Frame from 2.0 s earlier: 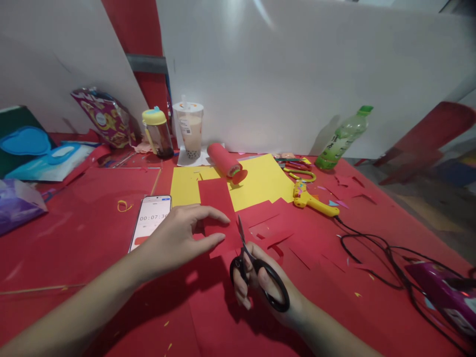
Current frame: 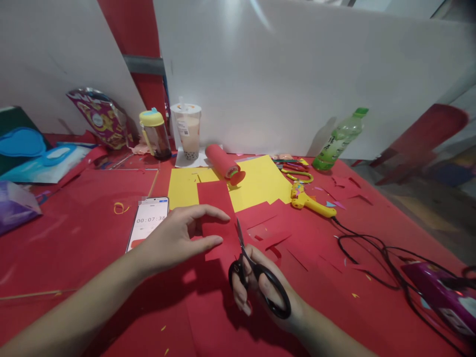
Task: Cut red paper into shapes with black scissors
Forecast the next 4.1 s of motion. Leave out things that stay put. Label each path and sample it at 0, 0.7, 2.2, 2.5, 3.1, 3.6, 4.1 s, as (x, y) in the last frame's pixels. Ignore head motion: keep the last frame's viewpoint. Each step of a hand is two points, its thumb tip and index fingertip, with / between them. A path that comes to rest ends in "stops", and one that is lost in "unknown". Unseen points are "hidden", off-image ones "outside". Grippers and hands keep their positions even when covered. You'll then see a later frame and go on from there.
small red paper rectangle: (217, 220) (218, 224) (216, 225) (216, 225) (216, 226) (223, 237) (226, 239)
left hand: (221, 235)/(227, 222) (222, 240)/(230, 225) (221, 240)/(228, 224) (220, 240)/(227, 224) (221, 240)/(225, 223) (221, 252)/(231, 237) (226, 254)/(234, 236)

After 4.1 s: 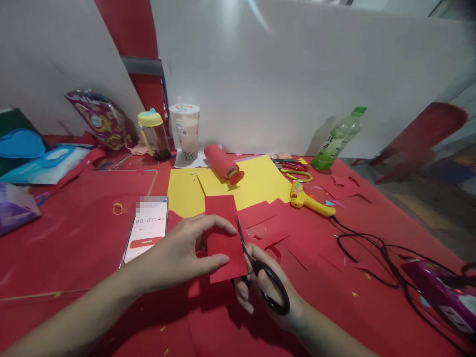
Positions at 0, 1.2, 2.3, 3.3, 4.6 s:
small red paper rectangle: (225, 239) (228, 240) (226, 239) (228, 246) (231, 247)
left hand: (224, 254)/(232, 236) (230, 254)/(235, 233) (227, 254)/(233, 231) (228, 263)/(236, 231) (230, 264)/(238, 230)

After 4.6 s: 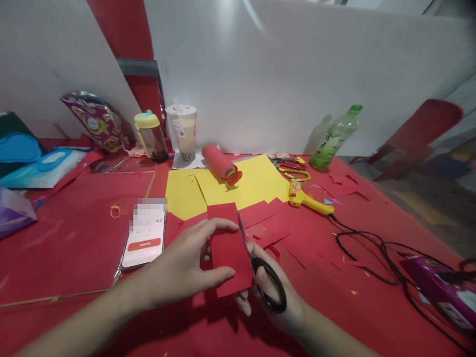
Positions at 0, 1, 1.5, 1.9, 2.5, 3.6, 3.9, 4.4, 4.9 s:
small red paper rectangle: (228, 248) (228, 248) (230, 253) (232, 254) (234, 256) (235, 257) stops
left hand: (228, 265)/(235, 231) (229, 264)/(234, 230) (228, 270)/(234, 226) (230, 273)/(235, 227) (231, 274)/(237, 228) (232, 277)/(238, 228) (236, 287)/(242, 230) stops
right hand: (257, 266)/(244, 267) (255, 268)/(247, 267) (255, 265)/(246, 266) (256, 263)/(245, 266) (255, 260)/(245, 262) (256, 261)/(245, 265) (265, 263)/(253, 267) (265, 263)/(250, 263) (259, 262)/(247, 264)

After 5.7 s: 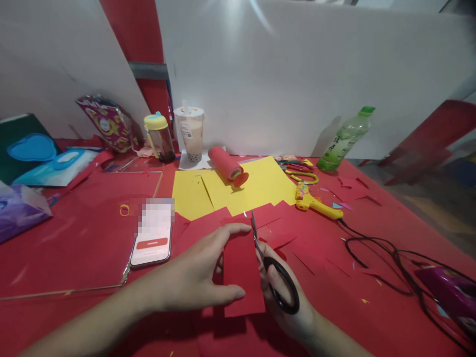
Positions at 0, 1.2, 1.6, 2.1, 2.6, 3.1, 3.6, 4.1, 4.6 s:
black-handled scissors: (262, 256) (260, 255) (261, 256) (260, 255) (257, 258) (250, 259) stops
small red paper rectangle: (241, 265) (239, 265) (238, 266) (237, 265) (229, 268) (216, 269) stops
left hand: (240, 291)/(249, 232) (238, 290)/(249, 234) (237, 292)/(250, 235) (234, 290)/(248, 234) (221, 295)/(242, 238) (210, 296)/(238, 239) (211, 299)/(239, 241) stops
right hand: (265, 263)/(258, 268) (264, 262)/(257, 270) (264, 260)/(255, 269) (266, 263)/(252, 270) (265, 267)/(256, 273) (260, 275)/(255, 274) stops

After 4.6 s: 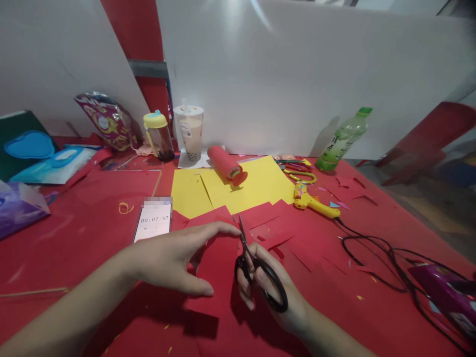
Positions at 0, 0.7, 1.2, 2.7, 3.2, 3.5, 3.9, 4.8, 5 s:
black-handled scissors: (249, 255) (244, 259) (242, 261) (280, 232) (268, 241) (265, 242) (262, 243) (243, 256) (243, 257)
small red paper rectangle: (216, 265) (206, 269) (198, 270) (233, 241) (221, 254) (219, 255) (218, 253) (201, 231) (204, 237)
left hand: (212, 293)/(240, 236) (199, 300)/(233, 241) (188, 317)/(230, 244) (189, 243)/(186, 247) (216, 254)/(213, 278) (214, 255)/(209, 278) (213, 252)/(210, 270) (191, 237)/(193, 262) (196, 241)/(196, 266)
right hand: (258, 269)/(252, 271) (254, 275)/(249, 274) (251, 277)/(248, 272) (259, 235)/(279, 234) (247, 247)/(267, 245) (245, 249)/(266, 245) (243, 251)/(264, 246) (245, 274)/(248, 266) (244, 272)/(245, 269)

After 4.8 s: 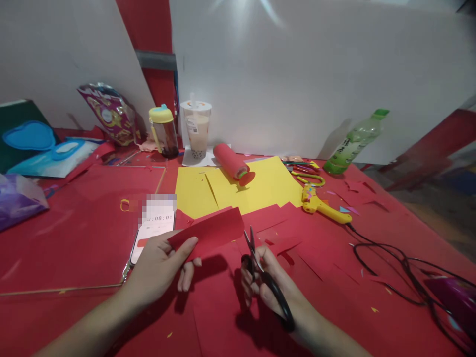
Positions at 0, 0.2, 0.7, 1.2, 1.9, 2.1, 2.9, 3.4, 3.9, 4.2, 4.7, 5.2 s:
small red paper rectangle: (208, 233) (211, 239) (214, 242) (214, 243) (215, 243) (215, 243) (212, 239) (211, 238) (207, 237) (207, 237) (207, 235) (205, 246)
left hand: (197, 239)/(199, 267) (203, 244)/(202, 271) (206, 249)/(204, 283) (206, 248)/(206, 280) (209, 251)/(207, 283) (208, 249)/(207, 284) (205, 245)/(199, 277) (203, 241)/(195, 273) (201, 239)/(189, 269) (200, 239)/(189, 269) (199, 237)/(184, 266) (202, 246)/(184, 274)

